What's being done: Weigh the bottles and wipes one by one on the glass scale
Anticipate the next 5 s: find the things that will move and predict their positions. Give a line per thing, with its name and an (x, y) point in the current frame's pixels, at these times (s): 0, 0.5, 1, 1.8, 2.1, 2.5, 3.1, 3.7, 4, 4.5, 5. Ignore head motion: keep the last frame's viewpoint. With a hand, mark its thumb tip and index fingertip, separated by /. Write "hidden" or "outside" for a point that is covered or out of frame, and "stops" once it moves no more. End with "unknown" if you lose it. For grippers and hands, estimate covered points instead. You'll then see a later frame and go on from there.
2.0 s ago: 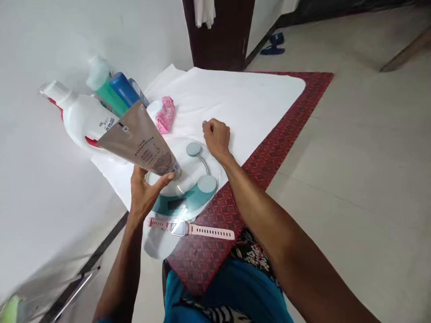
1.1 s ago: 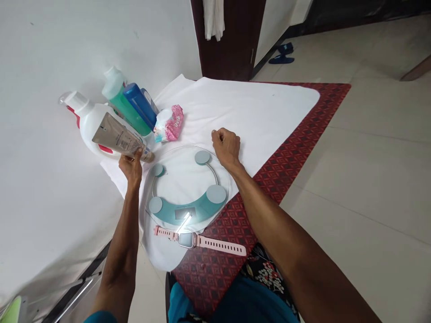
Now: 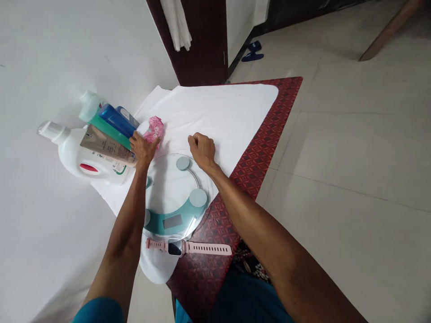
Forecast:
beige conditioner tube: (106, 146) (106, 146) (106, 146) (106, 146) (106, 146) (106, 146) (106, 146) (106, 146) (106, 146) (115, 143) (149, 165)
pink wipes pack: (151, 130) (154, 133) (155, 177) (143, 205) (155, 191) (159, 193) (174, 124) (211, 114) (206, 117) stops
left hand: (159, 140)/(137, 132) (152, 137)/(139, 130) (152, 186)/(134, 177) (86, 192)/(94, 194) (95, 193)/(101, 189) (105, 187)/(107, 187) (107, 185)/(110, 185) (108, 186)/(112, 184) (106, 186)/(113, 182) (108, 184)/(114, 180) (111, 181)/(113, 180)
right hand: (191, 136)/(194, 145) (191, 136)/(195, 145) (190, 137)/(193, 146) (129, 202)/(145, 159) (145, 213)/(149, 177) (150, 207)/(159, 176) (174, 129)/(188, 101) (195, 118)/(216, 88) (113, 158)/(124, 138) (101, 163)/(112, 144) (132, 194)/(141, 165)

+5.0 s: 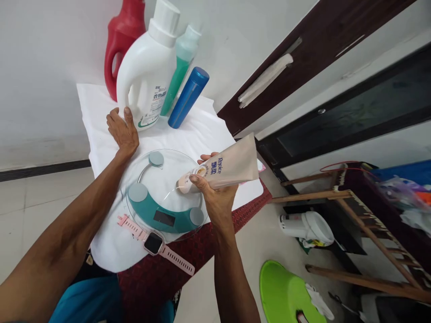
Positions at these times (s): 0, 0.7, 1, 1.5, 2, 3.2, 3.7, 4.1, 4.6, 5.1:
beige conditioner tube: (224, 167) (219, 164) (219, 161) (254, 133) (250, 137) (254, 135) stops
blue shampoo bottle: (188, 98) (188, 98) (188, 98) (188, 98) (188, 98) (206, 115) (207, 165) (205, 165) (207, 164) (221, 155)
right hand: (189, 173)/(209, 155) (204, 193)/(221, 178) (179, 182)/(193, 170) (229, 136)/(249, 135) (231, 140)/(255, 143) (200, 112)/(210, 112) (197, 172)/(211, 172) (213, 188)/(214, 175) (195, 183)/(212, 166) (213, 151)/(220, 151)

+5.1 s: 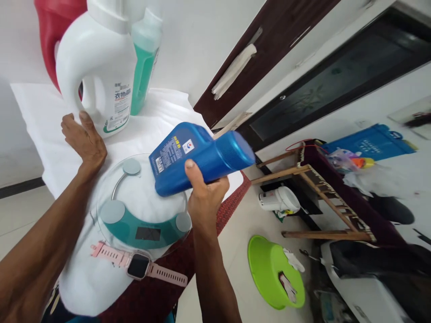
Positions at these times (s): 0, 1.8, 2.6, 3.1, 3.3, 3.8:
blue shampoo bottle: (197, 160) (221, 116) stops
white detergent jug: (97, 68) (108, 61) (189, 72) (200, 180) (202, 187) (220, 192)
left hand: (76, 114)/(77, 115) (80, 115)/(97, 128) (90, 117)/(105, 131) unknown
right hand: (187, 157)/(196, 154) (66, 72)/(81, 100) (218, 66)/(195, 129) (230, 210)/(200, 234) (234, 232)/(198, 229) (221, 245)/(204, 235)

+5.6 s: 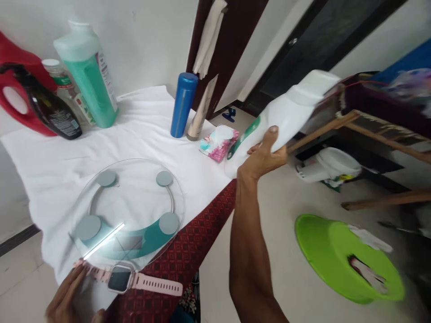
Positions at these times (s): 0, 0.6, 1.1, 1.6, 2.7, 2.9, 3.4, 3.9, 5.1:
dark pump bottle: (51, 108) (51, 108) (51, 108) (46, 106) (116, 177) (116, 175) (136, 147) (220, 138) (224, 142)
left hand: (105, 302)/(91, 268) (88, 317)/(70, 277) (63, 143)/(33, 136) (59, 103)/(50, 115) (140, 202)/(114, 178) (139, 206)/(119, 180) (168, 179)/(146, 157) (226, 156)/(213, 143) (88, 108)/(59, 92)
right hand: (278, 126)/(263, 142) (194, 142)/(199, 137) (179, 139)/(176, 151) (178, 141)/(175, 150) (168, 152)/(170, 163) (178, 170)/(177, 180) (187, 186)/(188, 199) (187, 188)/(184, 198) (188, 189)/(190, 205)

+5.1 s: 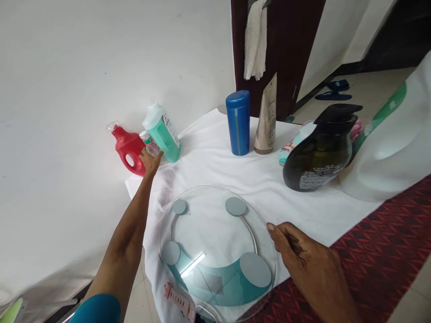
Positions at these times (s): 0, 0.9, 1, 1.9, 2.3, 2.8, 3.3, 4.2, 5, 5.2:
clear bottle with white cap: (152, 146) (146, 159) (148, 162) (195, 214) (191, 208) (256, 140) (269, 143) (267, 139) stops
green liquid jug: (163, 134) (163, 134) (163, 134) (163, 134) (163, 134) (163, 134) (163, 134) (162, 135) (160, 196) (162, 202)
left hand: (162, 153)/(147, 149) (154, 157)/(145, 160) unknown

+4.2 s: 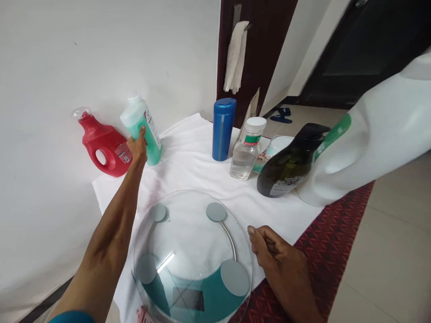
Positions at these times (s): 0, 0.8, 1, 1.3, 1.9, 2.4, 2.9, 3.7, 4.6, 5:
green liquid jug: (143, 131) (141, 205) (143, 214) (141, 210) (137, 213) (172, 125) (206, 130) (208, 135) stops
red detergent jug: (105, 145) (105, 145) (105, 145) (105, 145) (105, 145) (105, 145) (105, 145) (104, 147) (38, 252) outside
left hand: (141, 125)/(142, 139) (103, 238)/(109, 265) (114, 284)/(116, 294) outside/(106, 292) (118, 281)/(124, 287) (168, 115)/(167, 149) (214, 121)/(212, 142) (97, 144)/(95, 155) (23, 256)/(44, 269) (124, 285)/(106, 302)
right hand: (248, 227)/(259, 255) (251, 231)/(259, 253) (251, 232)/(258, 252) (252, 232)/(258, 253) (253, 231)/(260, 253) (255, 230)/(264, 250) (254, 230)/(261, 252) (243, 228)/(252, 252) stops

